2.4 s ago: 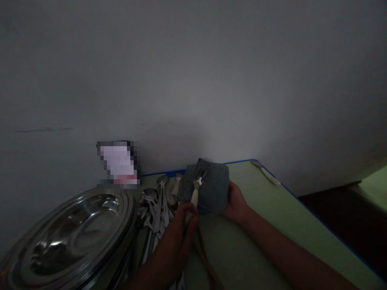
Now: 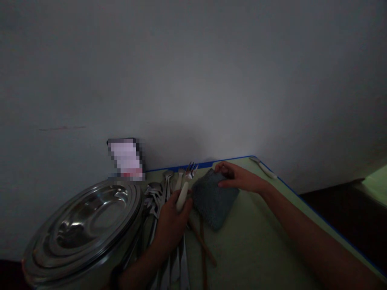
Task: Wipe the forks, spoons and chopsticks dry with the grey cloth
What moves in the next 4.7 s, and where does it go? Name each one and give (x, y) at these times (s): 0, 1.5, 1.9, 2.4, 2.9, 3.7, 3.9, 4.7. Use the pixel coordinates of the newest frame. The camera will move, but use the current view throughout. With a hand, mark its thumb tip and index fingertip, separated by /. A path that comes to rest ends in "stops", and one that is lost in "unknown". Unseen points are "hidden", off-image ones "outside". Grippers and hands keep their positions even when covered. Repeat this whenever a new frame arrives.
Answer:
fork with cream handle: (186, 187) (187, 188) (188, 188) (192, 190) (195, 192) (196, 200) (197, 200) (198, 198)
grey cloth: (214, 198) (210, 188) (208, 192) (190, 181) (208, 186) (203, 191) (205, 190) (206, 183)
left hand: (191, 198)/(192, 193) (191, 199)/(191, 195) (191, 200)/(192, 195) (193, 202)/(197, 205) (197, 204)/(201, 202) (198, 205)/(203, 207) (200, 208)/(203, 206) (201, 206)/(205, 209)
right hand: (219, 186)/(216, 175) (219, 172)/(218, 172) (217, 191)/(223, 186) (210, 176)/(206, 177) (210, 182)/(200, 189) (204, 184)/(199, 181) (203, 183)/(200, 181) (210, 175)/(205, 181)

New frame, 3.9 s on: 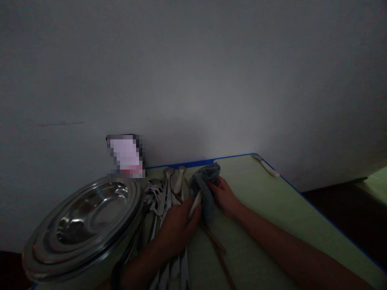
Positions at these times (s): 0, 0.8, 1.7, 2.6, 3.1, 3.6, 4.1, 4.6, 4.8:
fork with cream handle: (198, 197) (199, 196) (201, 188) (202, 193) (197, 185) (202, 192) (199, 186) (202, 195) (202, 191)
grey cloth: (206, 187) (207, 180) (217, 183) (201, 179) (203, 178) stops
left hand: (200, 205)/(204, 204) (201, 203)/(205, 206) (198, 205)/(201, 199) (201, 205)/(205, 201) (194, 199)/(197, 196) (203, 206)/(206, 205) (197, 200)/(200, 199) (202, 205)/(206, 205) (200, 206)/(206, 200)
right hand: (204, 180)/(201, 179) (211, 173)/(205, 178) (215, 171)/(207, 172) (206, 175)/(204, 178) (213, 169)/(205, 170) (206, 175)/(201, 179) (210, 178)/(206, 177) (206, 175)/(202, 178) (212, 169)/(203, 174)

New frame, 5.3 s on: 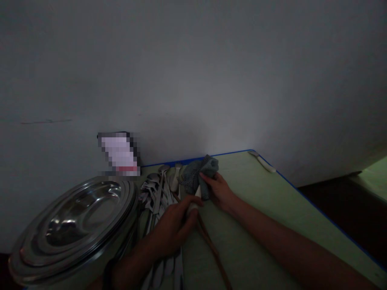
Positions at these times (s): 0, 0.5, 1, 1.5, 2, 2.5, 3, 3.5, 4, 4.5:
fork with cream handle: (198, 192) (202, 194) (197, 184) (203, 202) hidden hidden hidden (163, 162) (161, 160) (160, 158)
grey cloth: (200, 175) (197, 180) (194, 180) (199, 180) (198, 190) (193, 198) (183, 191) (202, 136) (192, 191) (214, 187)
left hand: (198, 211)/(202, 207) (206, 225)/(208, 216) (202, 214)/(202, 209) (197, 214)/(201, 208) (184, 159)/(178, 185) (169, 185)/(170, 190) (163, 170)/(160, 185) (129, 146)/(137, 171) (160, 143)/(148, 174) (127, 141)/(139, 158)
right hand: (201, 173)/(200, 170) (207, 166)/(194, 170) (203, 171)/(199, 176) (200, 177)/(197, 177) (184, 180)/(183, 182) (173, 193)/(171, 185) (165, 181)/(158, 177) (208, 130)/(198, 154) (164, 171)/(169, 180) (193, 177)/(184, 171)

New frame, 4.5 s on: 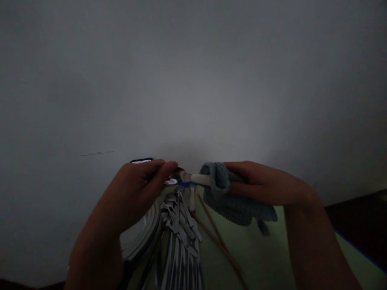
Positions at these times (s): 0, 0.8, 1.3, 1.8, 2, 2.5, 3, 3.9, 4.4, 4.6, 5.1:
fork with cream handle: (196, 178) (199, 182) (204, 176) (205, 181) (204, 186) (204, 190) (205, 196) (198, 187) (205, 184) stops
grey cloth: (234, 197) (237, 201) (239, 202) (241, 206) (241, 208) (243, 211) (242, 211) (235, 202) (240, 198) (233, 206) (240, 202)
left hand: (178, 168)/(181, 178) (208, 193)/(211, 184) (198, 187)/(201, 176) (197, 188)/(201, 186) (195, 189)/(201, 186) (195, 191)/(200, 189) (198, 194)/(202, 195) (195, 184)/(186, 199) (193, 181)/(183, 196) (202, 187)/(190, 204) (218, 196)/(216, 186)
right hand: (220, 190)/(211, 187) (218, 189)/(216, 195) (219, 187)/(219, 195) (221, 193)/(222, 201) (221, 194)/(223, 202) (221, 197)/(223, 205) (222, 203)/(222, 207) (219, 198)/(215, 196) (225, 196)/(217, 191) (217, 201)/(213, 201) (221, 192)/(216, 199)

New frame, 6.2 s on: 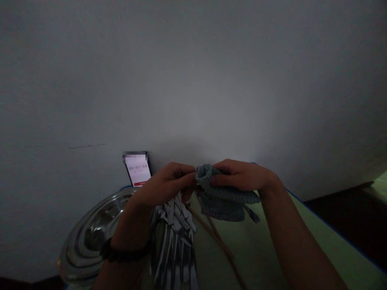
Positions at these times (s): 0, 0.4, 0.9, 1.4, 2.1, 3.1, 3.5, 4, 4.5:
fork with cream handle: (198, 177) (197, 184) (195, 182) (192, 181) (192, 191) (197, 178) (194, 177) (193, 174) hidden
grey cloth: (223, 194) (227, 196) (222, 200) (228, 196) (228, 203) (229, 191) (225, 192) (220, 175) (225, 199)
left hand: (202, 179)/(198, 195) (188, 187)/(191, 196) (204, 198)/(203, 205) (183, 186)/(170, 196) (197, 182)/(184, 201) (195, 179)/(188, 186) (192, 179)/(179, 192) (189, 185)/(188, 194) (195, 189)/(194, 197)
right hand: (208, 188)/(200, 192) (213, 186)/(206, 190) (205, 189)/(206, 197) (213, 191)/(206, 192) (207, 197)/(206, 199) (213, 186)/(210, 187) (206, 183)/(204, 186) (213, 175)/(202, 166) (206, 191)/(209, 196)

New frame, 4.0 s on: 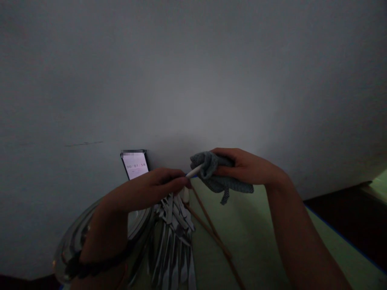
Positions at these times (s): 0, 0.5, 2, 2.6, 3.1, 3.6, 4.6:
fork with cream handle: (192, 172) hidden (200, 192) (198, 187) (197, 185) (196, 184) (195, 181)
grey cloth: (220, 173) (225, 198) (236, 207) (238, 198) (230, 200) (231, 198) (227, 192)
left hand: (188, 183)/(186, 193) (194, 188)/(193, 195) (198, 188)/(186, 202) (188, 188)/(190, 196) (202, 178)/(192, 193) (195, 182)/(185, 198) (182, 179)/(175, 193)
right hand: (213, 173)/(201, 164) (205, 190)/(208, 195) (217, 202)/(206, 199) (215, 190)/(215, 195) (208, 188)/(212, 193) (212, 188)/(211, 194) (213, 185)/(208, 188)

